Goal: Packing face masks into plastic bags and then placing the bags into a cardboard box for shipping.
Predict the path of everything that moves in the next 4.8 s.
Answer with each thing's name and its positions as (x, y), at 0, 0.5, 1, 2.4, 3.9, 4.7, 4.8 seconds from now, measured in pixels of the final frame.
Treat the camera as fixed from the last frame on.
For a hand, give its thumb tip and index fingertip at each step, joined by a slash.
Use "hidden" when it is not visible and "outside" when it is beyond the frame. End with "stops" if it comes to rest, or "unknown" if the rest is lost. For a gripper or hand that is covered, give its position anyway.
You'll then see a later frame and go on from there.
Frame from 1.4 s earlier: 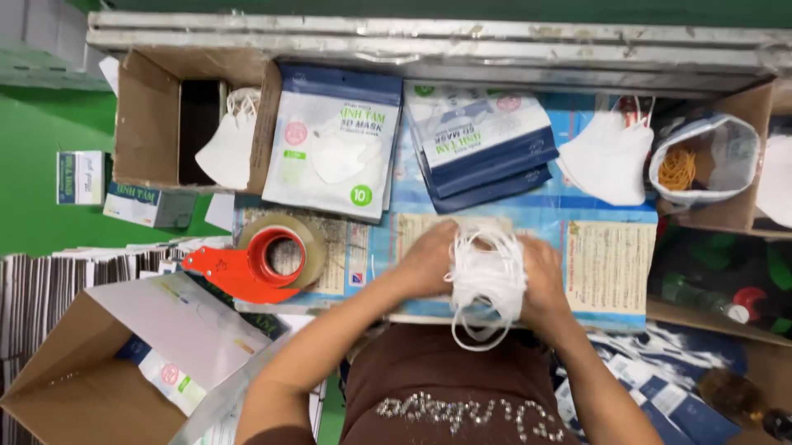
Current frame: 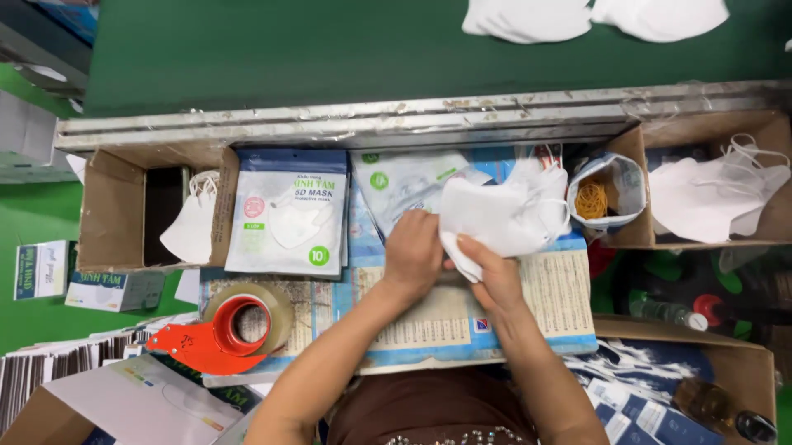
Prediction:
stack of white face masks: (501, 220) (547, 281) hidden hidden hidden hidden hidden
blue and white plastic mask bag: (415, 192) (440, 220) (485, 316) (294, 207) (285, 216) stops
stack of white face masks: (527, 17) (527, 17) (527, 17) (527, 17) (491, 301) (472, 344) (484, 365)
left hand: (439, 232)/(441, 220) (466, 281)/(460, 270) (518, 372)/(512, 336) (299, 198)/(239, 167) (415, 336)/(445, 273) (453, 350)/(464, 330) (453, 353)/(472, 336)
right hand: (466, 243)/(460, 234) (487, 282)/(486, 272) (507, 330)/(503, 304) (378, 167)/(385, 113) (498, 328)/(504, 282) (468, 332)/(467, 293) (470, 336)/(467, 285)

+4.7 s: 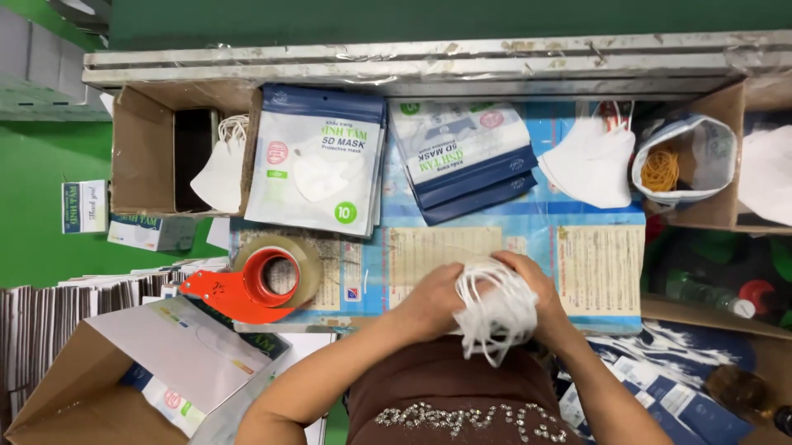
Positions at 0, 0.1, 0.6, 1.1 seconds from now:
stack of white face masks: (496, 307) (506, 329) (563, 218) (552, 212)
left hand: (476, 310)/(491, 292) (476, 313)/(499, 299) (469, 194)/(470, 184) (474, 180)/(472, 176)
right hand: (493, 295)/(497, 257) (494, 300)/(497, 249) (525, 234)/(517, 219) (521, 230)/(525, 209)

